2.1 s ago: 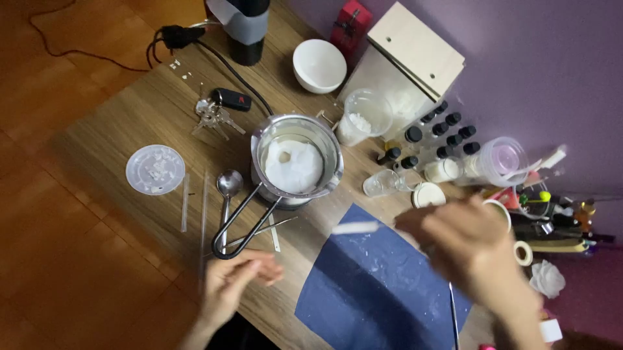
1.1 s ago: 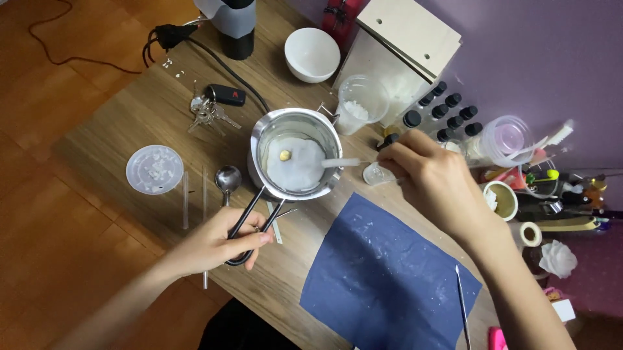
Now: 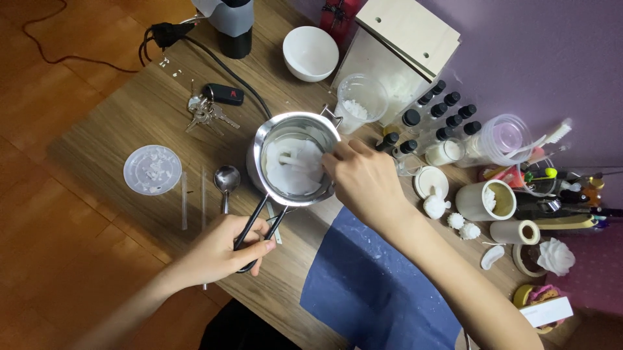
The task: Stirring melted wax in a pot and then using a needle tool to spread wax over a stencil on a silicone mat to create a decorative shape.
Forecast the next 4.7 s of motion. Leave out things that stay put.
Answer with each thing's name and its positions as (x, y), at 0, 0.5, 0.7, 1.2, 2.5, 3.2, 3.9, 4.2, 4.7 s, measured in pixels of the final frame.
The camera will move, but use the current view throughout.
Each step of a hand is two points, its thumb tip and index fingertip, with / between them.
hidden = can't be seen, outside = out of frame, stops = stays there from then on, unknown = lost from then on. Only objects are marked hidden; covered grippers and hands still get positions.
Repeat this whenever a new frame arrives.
steel melting pot with black handle: (297, 159) (297, 159) (298, 159) (299, 160) (303, 163) (305, 165) (305, 164) (307, 166) (309, 170)
thin stick with white wax-coated tip: (300, 163) (300, 162) (299, 163) (308, 157) (302, 165) (303, 169) (323, 182) (318, 185) (313, 186)
right hand: (338, 163)/(336, 171) (330, 163)/(334, 165) (328, 160)/(333, 160) (336, 152)/(341, 152) (333, 170)/(339, 173) (335, 173)/(339, 175) (350, 180)/(355, 177) (346, 182)/(349, 184) (347, 182)/(344, 185)

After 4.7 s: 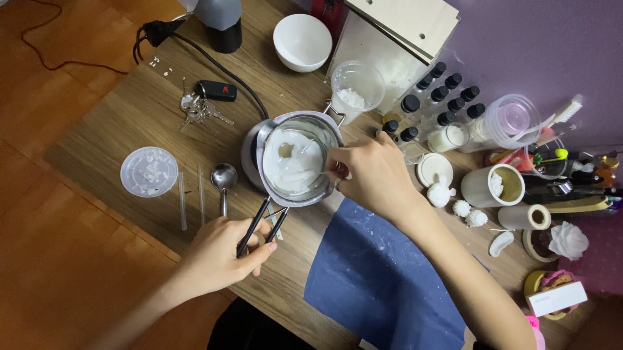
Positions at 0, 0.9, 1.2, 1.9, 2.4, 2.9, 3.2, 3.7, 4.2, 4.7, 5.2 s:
steel melting pot with black handle: (300, 159) (297, 158) (297, 159) (297, 158) (294, 154) (280, 139) (282, 137) (287, 137) (282, 137) stops
thin stick with white wax-coated tip: (308, 176) (311, 182) (313, 181) (316, 181) (318, 181) (314, 145) (305, 134) (315, 135) (340, 150) (495, 267) (543, 278)
left hand: (276, 244)/(269, 246) (274, 243)/(268, 242) (274, 243)/(266, 243) (274, 243)/(269, 238) (271, 240)/(264, 248) (241, 215)/(249, 218) (224, 192)/(231, 190) (225, 228)/(225, 228) (333, 266)/(337, 268) (475, 258)/(486, 229) (531, 256)/(557, 244)
right hand: (343, 171)/(339, 174) (349, 167)/(350, 175) (344, 173)/(353, 179) (337, 194)/(345, 183) (336, 181)/(342, 179) (340, 126)/(351, 140) (326, 116)/(338, 130) (329, 116)/(345, 140) (374, 150)/(370, 163) (555, 292)/(515, 282) (555, 292)/(527, 289)

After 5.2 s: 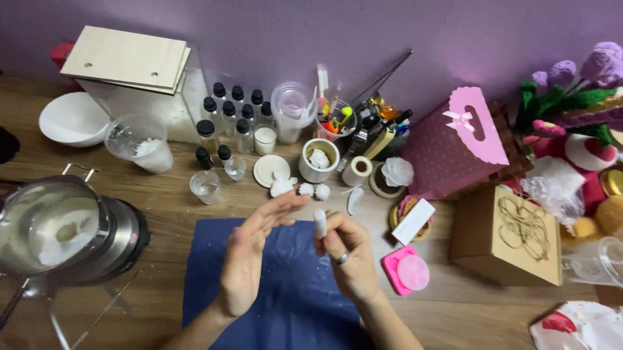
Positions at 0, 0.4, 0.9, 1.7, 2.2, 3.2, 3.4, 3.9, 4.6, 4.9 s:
thin stick with white wax-coated tip: (320, 226) (289, 227) (287, 232) (291, 229) (319, 238) (326, 249) (324, 249) (288, 247) (284, 255) (278, 257)
left hand: (236, 227)/(295, 197) (284, 237)/(291, 205) (289, 240)/(283, 214) (298, 243)/(285, 209) (330, 262)/(325, 230) (330, 262)/(335, 255) (328, 262)/(335, 250) (284, 257)/(284, 240) (281, 261)/(279, 251) (275, 258)/(273, 256)
right hand: (326, 233)/(320, 240) (299, 235)/(296, 245) (297, 237)/(295, 244) (325, 226)/(327, 230) (338, 225)/(344, 233) (327, 233)/(335, 232) (322, 234)/(329, 240) (292, 236)/(295, 238) (288, 258)/(290, 251) (282, 256)/(284, 254)

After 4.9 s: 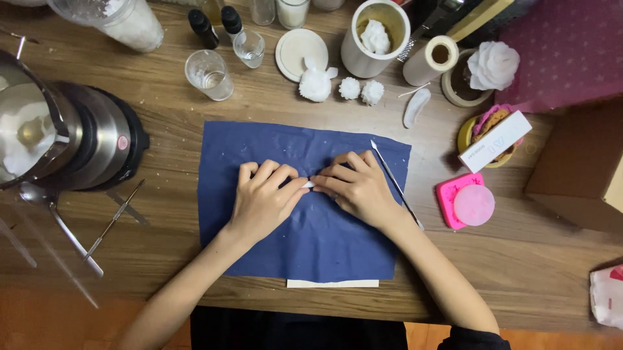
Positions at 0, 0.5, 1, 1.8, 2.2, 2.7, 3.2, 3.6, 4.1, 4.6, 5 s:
thin stick with white wax-coated tip: (310, 185) (307, 182) (306, 182) (308, 182) (303, 183) (317, 180) (316, 182) (313, 182) (314, 181) (314, 198) (320, 196)
left hand: (305, 185)/(303, 183) (303, 181)/(302, 183) (298, 181)/(300, 182) (295, 183)/(297, 173) (296, 186)/(294, 181) (301, 186)/(299, 180) (310, 181)/(310, 181) (307, 183)/(308, 181) (307, 186)/(308, 178) (312, 200)/(309, 196) (310, 201)/(314, 196)
right hand: (315, 185)/(317, 182) (318, 180)/(316, 182) (314, 183)/(312, 183) (308, 194)/(306, 171) (301, 239)/(300, 176) (325, 217)/(334, 165) (323, 183)/(323, 180) (321, 182)/(320, 182) (321, 181)/(322, 179) (319, 196)/(317, 184) (317, 202)/(315, 191)

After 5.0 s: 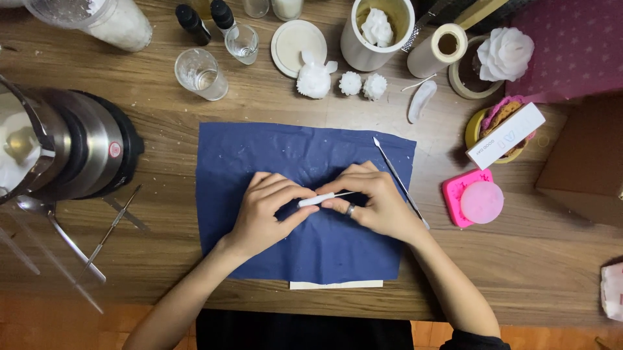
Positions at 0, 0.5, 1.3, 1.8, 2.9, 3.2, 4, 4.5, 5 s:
steel melting pot with black handle: (12, 139) (12, 139) (12, 139) (12, 139) (12, 139) (12, 139) (20, 136) outside (23, 108)
thin stick with white wax-coated tip: (322, 198) (324, 190) (313, 194) (312, 200) (316, 117) (274, 108) (278, 102) stops
left hand: (312, 203)/(315, 198) (302, 194)/(311, 190) (302, 197)/(300, 199) (308, 209)/(313, 191) (280, 183)/(286, 164) (296, 198)/(305, 187) (8, 264)/outside (1, 232)/(13, 209) (14, 221)/(5, 210)
right hand: (319, 206)/(316, 195) (325, 194)/(324, 188) (316, 205)/(313, 188) (314, 213)/(312, 204) (310, 132)/(314, 122) (278, 115)/(279, 110) (379, 183)/(394, 177) (393, 177)/(405, 174) (398, 171)/(405, 172)

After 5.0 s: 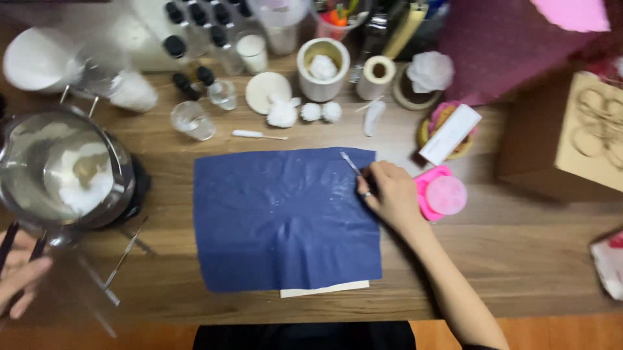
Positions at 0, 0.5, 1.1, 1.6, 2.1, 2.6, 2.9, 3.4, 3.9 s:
steel melting pot with black handle: (60, 169) (222, 183) (287, 178) (286, 177) (290, 182) stops
left hand: (47, 259)/(40, 251) (196, 258)/(187, 253) (252, 229)/(241, 228) (246, 224)/(236, 223) (245, 225)/(238, 223) (235, 223)/(238, 217) (235, 223)/(238, 216) (236, 221)/(240, 213) (240, 225)/(234, 221)
right hand: (362, 180)/(368, 180) (322, 302)/(314, 290) (308, 297)/(305, 254) (307, 296)/(305, 254) (307, 295)/(305, 253) (287, 272)/(287, 228) (284, 269)/(286, 233) (273, 259)/(279, 232) (291, 295)/(295, 249)

